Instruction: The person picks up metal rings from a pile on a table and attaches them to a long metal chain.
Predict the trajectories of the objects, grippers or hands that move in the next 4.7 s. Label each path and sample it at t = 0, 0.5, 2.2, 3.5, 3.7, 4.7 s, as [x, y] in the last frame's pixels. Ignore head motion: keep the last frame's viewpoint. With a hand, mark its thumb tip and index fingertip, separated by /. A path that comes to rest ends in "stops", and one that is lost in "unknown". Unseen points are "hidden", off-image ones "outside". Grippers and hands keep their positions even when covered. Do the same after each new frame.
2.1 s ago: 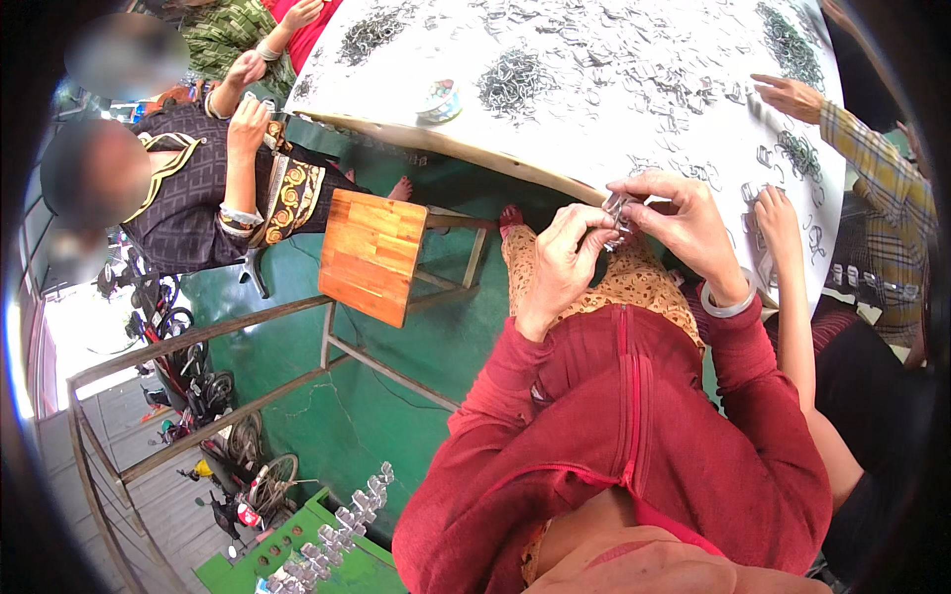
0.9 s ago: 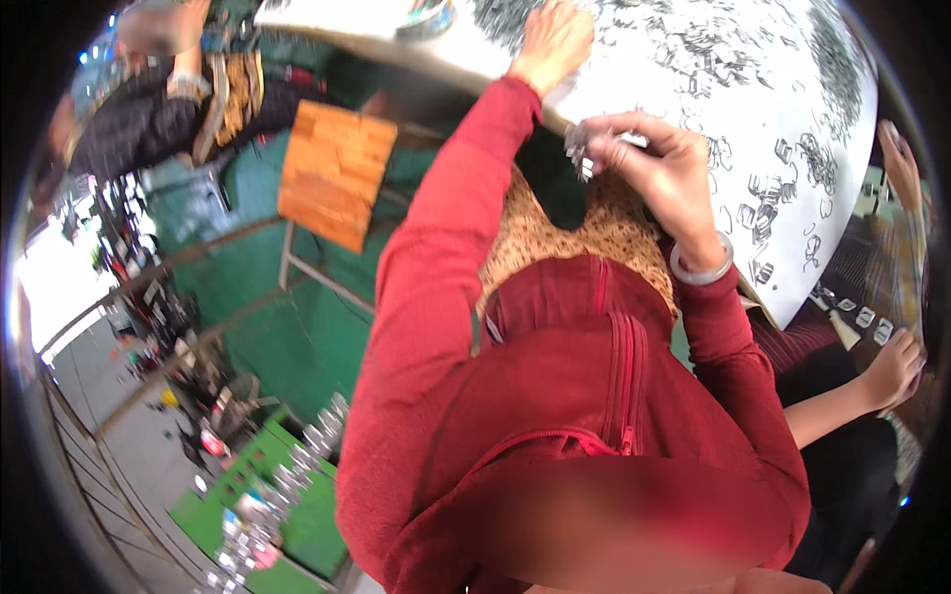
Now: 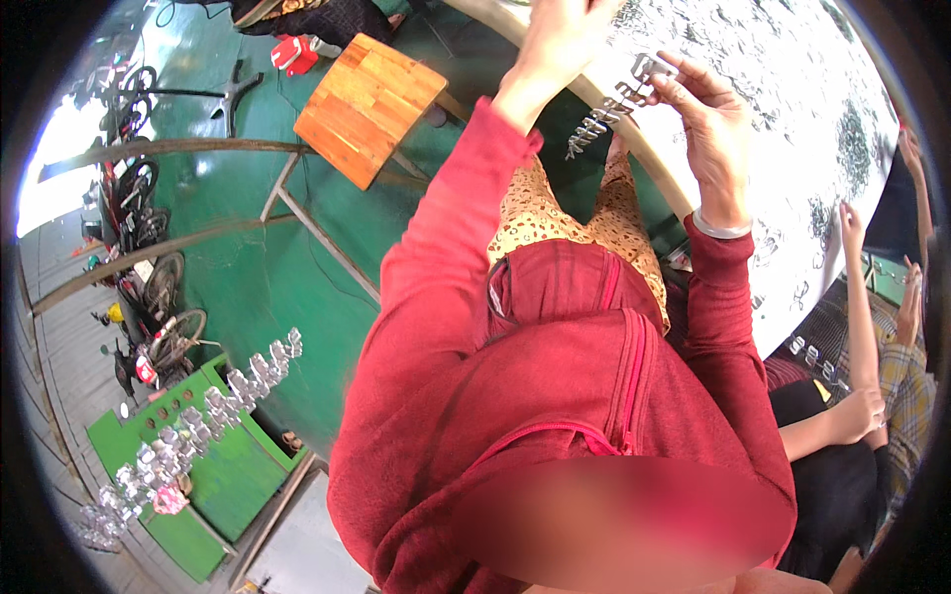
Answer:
long chain of metal buckles: [612, 107] [646, 110] [655, 136] [663, 142] [658, 136] [497, 160]
left hand: outside [636, 69]/[630, 57] [632, 58]/[622, 53] [657, 26]/[655, 25] [670, 48]/[666, 44] outside
right hand: [661, 80]/[658, 56] [651, 90]/[649, 67] [662, 161]/[668, 145] [666, 164]/[668, 148] [673, 145]/[673, 131] [760, 130]/[758, 138]

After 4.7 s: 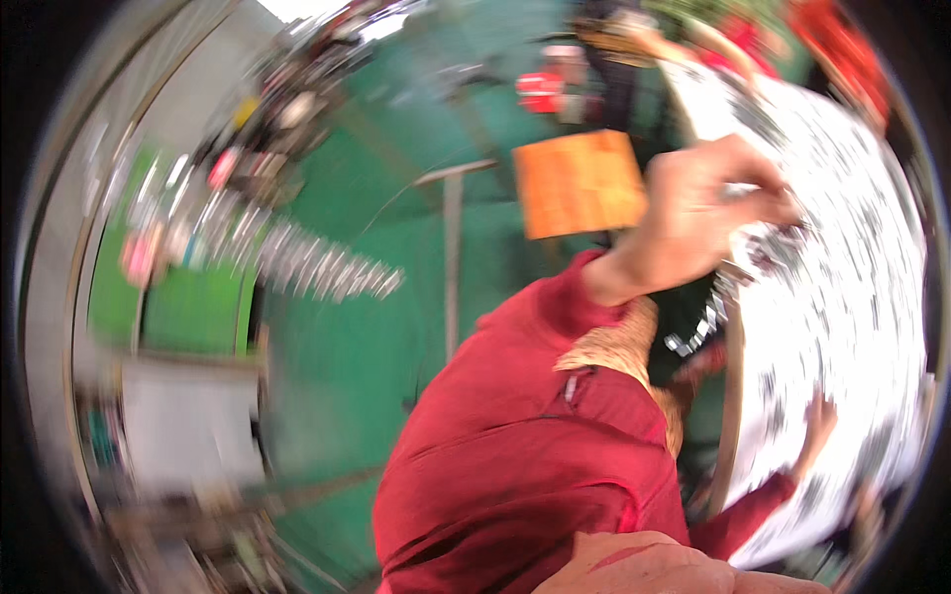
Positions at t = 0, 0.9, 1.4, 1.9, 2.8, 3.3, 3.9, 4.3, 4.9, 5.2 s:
long chain of metal buckles: [724, 297] [209, 276] hidden hidden hidden hidden hidden hidden hidden hidden
short chain of metal buckles: hidden hidden hidden hidden [776, 443] [780, 398] [767, 396] [749, 385] [750, 375] [767, 367]
left hand: [776, 201]/[774, 184] [139, 136]/[136, 132] [131, 169]/[127, 169] [125, 227]/[121, 233] [766, 323]/[767, 317] [787, 280]/[796, 277] [762, 392]/[762, 387] [753, 377]/[751, 376] [750, 373]/[752, 370] [756, 368]/[759, 363]
right hand: [815, 395]/[810, 402] [868, 330]/[878, 321] [923, 362]/[921, 337] unknown

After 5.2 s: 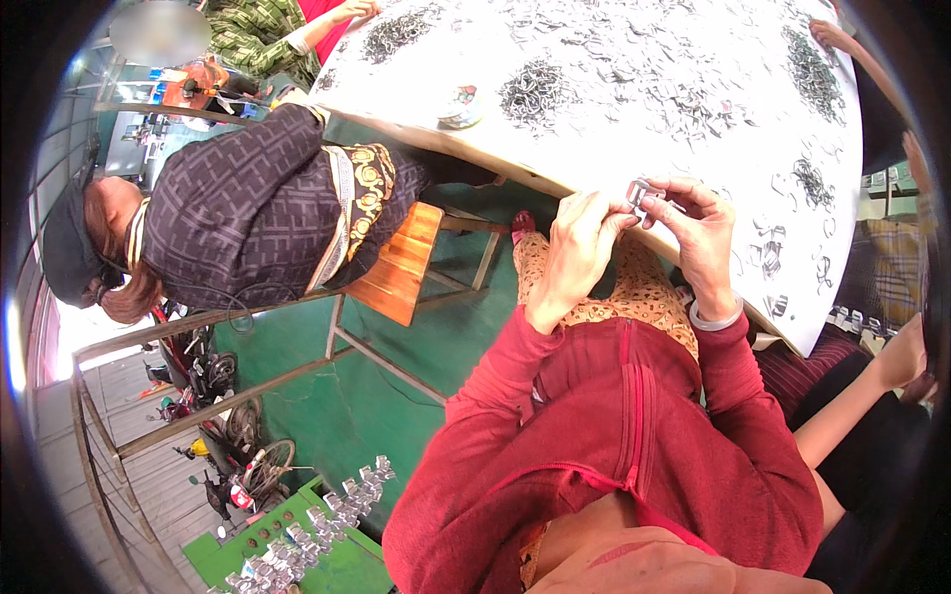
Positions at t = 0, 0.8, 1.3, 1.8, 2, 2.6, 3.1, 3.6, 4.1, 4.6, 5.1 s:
short chain of metal buckles: [636, 203] [613, 213] [605, 218] [580, 222] [597, 219] [583, 224] [585, 242] [584, 314] [597, 287] [597, 272] [600, 225]
silver metal buckle: hidden hidden hidden hidden [640, 172] [589, 216] hidden hidden hidden hidden hidden
left hand: [627, 218]/[625, 209] [578, 148]/[576, 142] [592, 209]/[591, 200] [575, 217]/[576, 209] [593, 229]/[586, 219] [554, 200]/[541, 179] [532, 119]/[528, 115] [644, 128]/[648, 118] [676, 144]/[679, 138] [563, 126]/[561, 122] [582, 186]/[579, 178]
right hand: [649, 204]/[650, 181] [630, 217]/[626, 199] [628, 210]/[621, 193] [709, 132]/[706, 113] [655, 171]/[644, 150] [605, 225]/[598, 202] [599, 254]/[589, 236] [600, 321]/[593, 307] [617, 300]/[613, 287] [614, 280]/[607, 265] [611, 222]/[607, 207]

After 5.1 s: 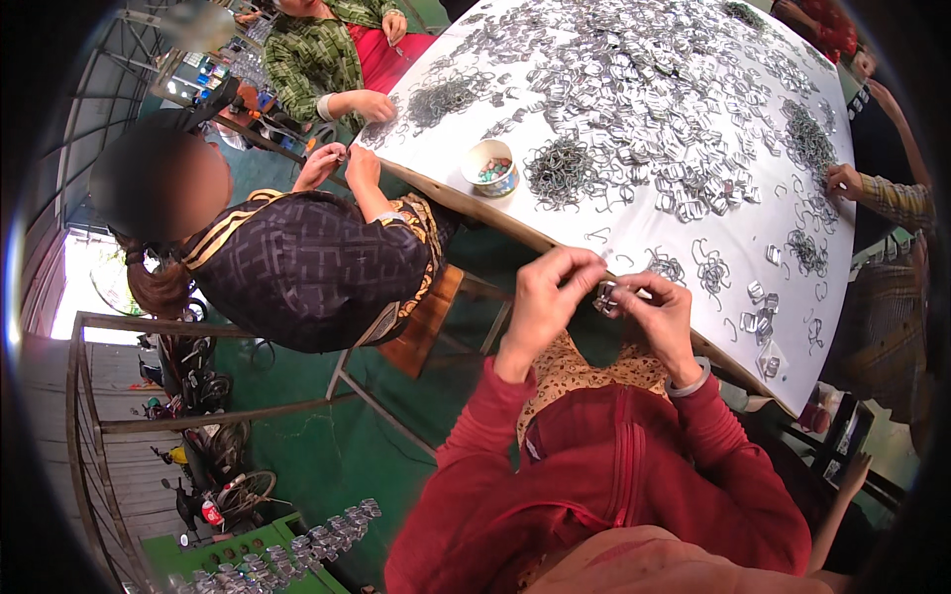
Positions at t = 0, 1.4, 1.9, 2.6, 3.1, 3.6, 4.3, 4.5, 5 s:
left hand: [596, 264]/[594, 257] [607, 313]/[606, 309] [598, 290]/[585, 262] [591, 235]/[593, 223] [610, 298]/[608, 291] [600, 308]/[600, 301] [607, 304]/[604, 289] [580, 255]/[576, 240] [580, 187]/[578, 185]
right hand: [618, 296]/[615, 283] [632, 298]/[631, 280] [625, 311]/[625, 293] [622, 310]/[619, 298] [627, 307]/[627, 290] [685, 199]/[694, 202] [629, 290]/[626, 271] [623, 306]/[620, 290] [614, 319]/[608, 305]

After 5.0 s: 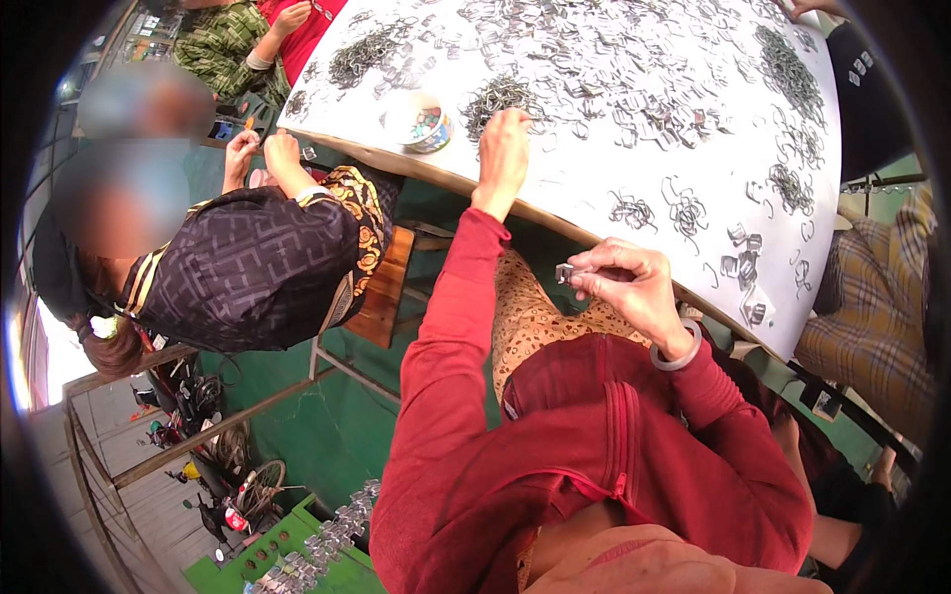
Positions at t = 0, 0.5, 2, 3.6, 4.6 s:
short chain of metal buckles: [568, 276] [586, 257] [579, 269] stops
left hand: [530, 127]/[526, 124] [581, 259]/[571, 253] [542, 235]/[537, 221] [575, 276]/[568, 269] [577, 288]/[569, 278]
right hand: [580, 280]/[571, 266] [596, 264]/[596, 242] [594, 275]/[584, 260] [626, 204]/[615, 200] [602, 271]/[597, 248]

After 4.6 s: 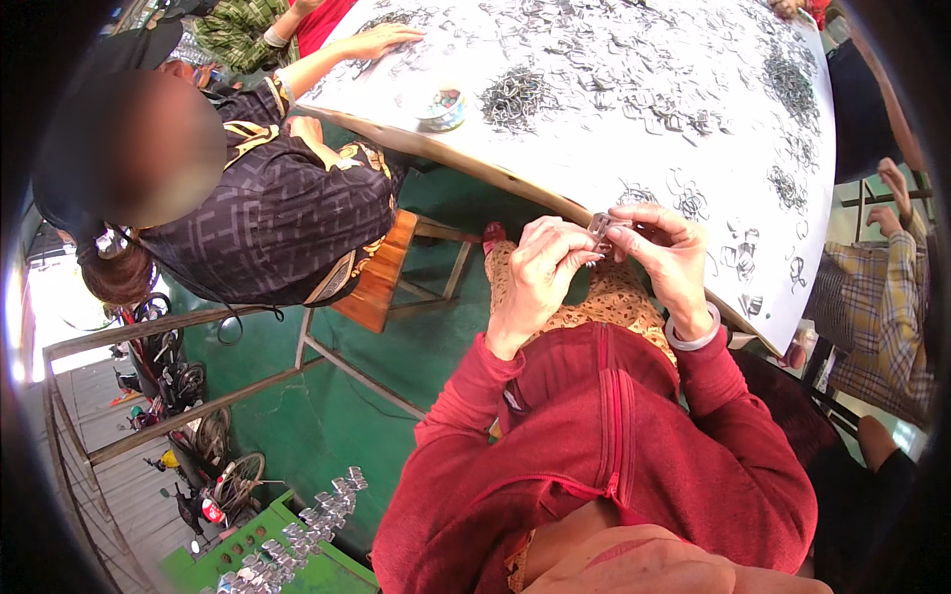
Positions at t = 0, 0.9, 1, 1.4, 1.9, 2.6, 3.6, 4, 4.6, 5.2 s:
short chain of metal buckles: [600, 236] [586, 259] [588, 260] [592, 264] [595, 280] [608, 261] [593, 290] [578, 275] [591, 239] [587, 279]
small dark wire hook: hidden [591, 118] [592, 141] [591, 188] [599, 197] hidden hidden hidden hidden hidden
left hand: [591, 255]/[586, 243] [587, 121]/[588, 120] [589, 139]/[589, 136] [590, 186]/[591, 182] [596, 192]/[597, 191] [571, 143]/[575, 136] [614, 167]/[617, 162] [564, 142]/[561, 139] [600, 218]/[594, 211] [605, 234]/[599, 225]
right hand: [617, 236]/[614, 214] [602, 265]/[596, 250] [603, 262]/[597, 248] [609, 259]/[606, 242] [600, 289]/[595, 281] [594, 307]/[585, 297] [599, 306]/[594, 293] [601, 287]/[600, 280] [614, 217]/[611, 204] [622, 231]/[620, 217]

